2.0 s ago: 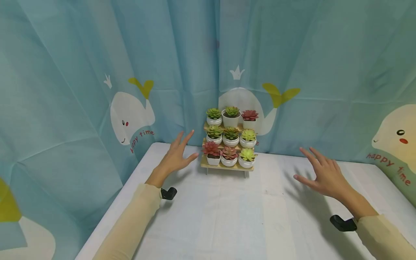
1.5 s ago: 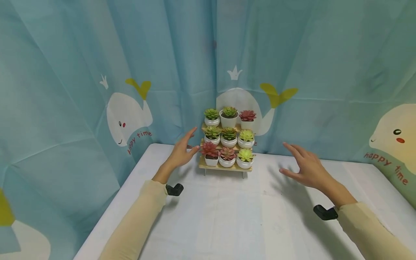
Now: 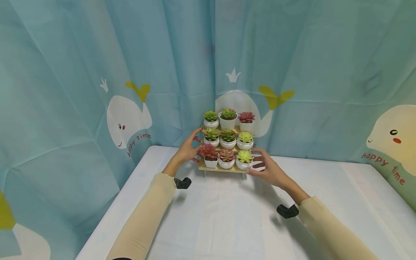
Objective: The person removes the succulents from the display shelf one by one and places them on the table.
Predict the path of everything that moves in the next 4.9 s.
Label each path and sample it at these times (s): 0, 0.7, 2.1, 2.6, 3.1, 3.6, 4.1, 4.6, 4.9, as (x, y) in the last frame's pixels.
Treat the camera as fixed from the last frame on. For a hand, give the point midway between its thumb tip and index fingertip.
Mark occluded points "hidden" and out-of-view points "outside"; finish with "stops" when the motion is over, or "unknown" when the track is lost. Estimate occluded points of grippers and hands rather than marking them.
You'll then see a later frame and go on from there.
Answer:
light green succulent in round white pot: (244, 160) (244, 160) (245, 160) (253, 154) (258, 151) (267, 148) (288, 150) (308, 152) (318, 155)
right hand: (249, 160) (247, 160) (248, 162) (253, 156) (259, 151) (269, 149) (290, 151) (312, 154) (323, 156)

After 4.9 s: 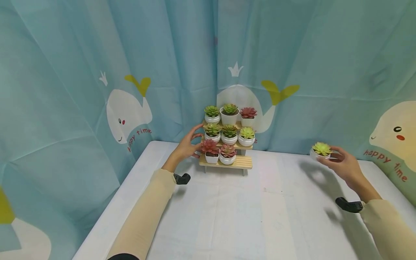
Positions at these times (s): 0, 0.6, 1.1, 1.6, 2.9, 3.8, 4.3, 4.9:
light green succulent in round white pot: (320, 152) (332, 159) (332, 161) stops
right hand: (325, 153) (336, 160) (337, 162) (339, 163) (343, 159) (335, 143) (324, 141) (296, 142)

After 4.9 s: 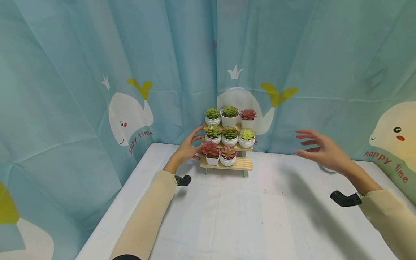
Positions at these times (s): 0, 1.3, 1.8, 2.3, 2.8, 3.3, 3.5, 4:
right hand: (295, 143) (238, 156) (230, 157) stops

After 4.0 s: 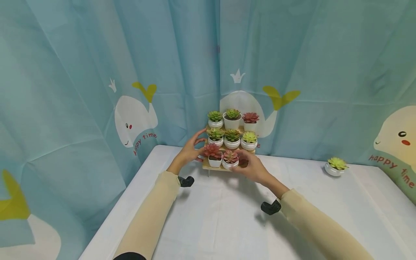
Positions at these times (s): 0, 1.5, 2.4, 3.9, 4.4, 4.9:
pink succulent in round white pot: (230, 160) (252, 153) (286, 157) (313, 165) stops
right hand: (232, 161) (254, 155) (289, 159) (317, 167) stops

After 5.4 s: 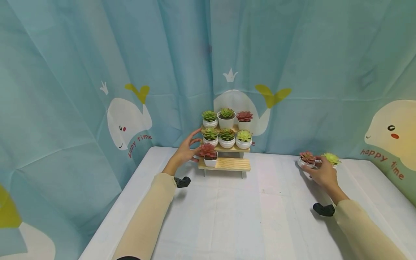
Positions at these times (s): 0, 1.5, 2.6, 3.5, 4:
right hand: (311, 163) (314, 156) (291, 156) (253, 160) (232, 161)

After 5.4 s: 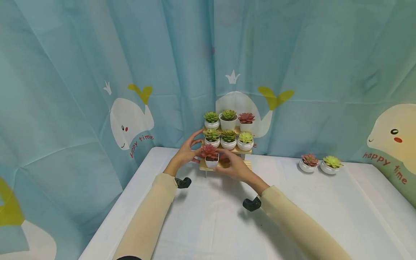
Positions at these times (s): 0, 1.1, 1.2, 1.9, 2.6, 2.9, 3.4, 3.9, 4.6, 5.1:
red succulent in square white pot: (211, 155) (211, 155) (211, 155) (213, 158) (218, 160) (224, 162) (238, 165) (258, 163) (282, 159) (285, 157)
right hand: (214, 159) (214, 158) (214, 158) (217, 161) (223, 162) (229, 165) (243, 168) (264, 166) (286, 162) (289, 159)

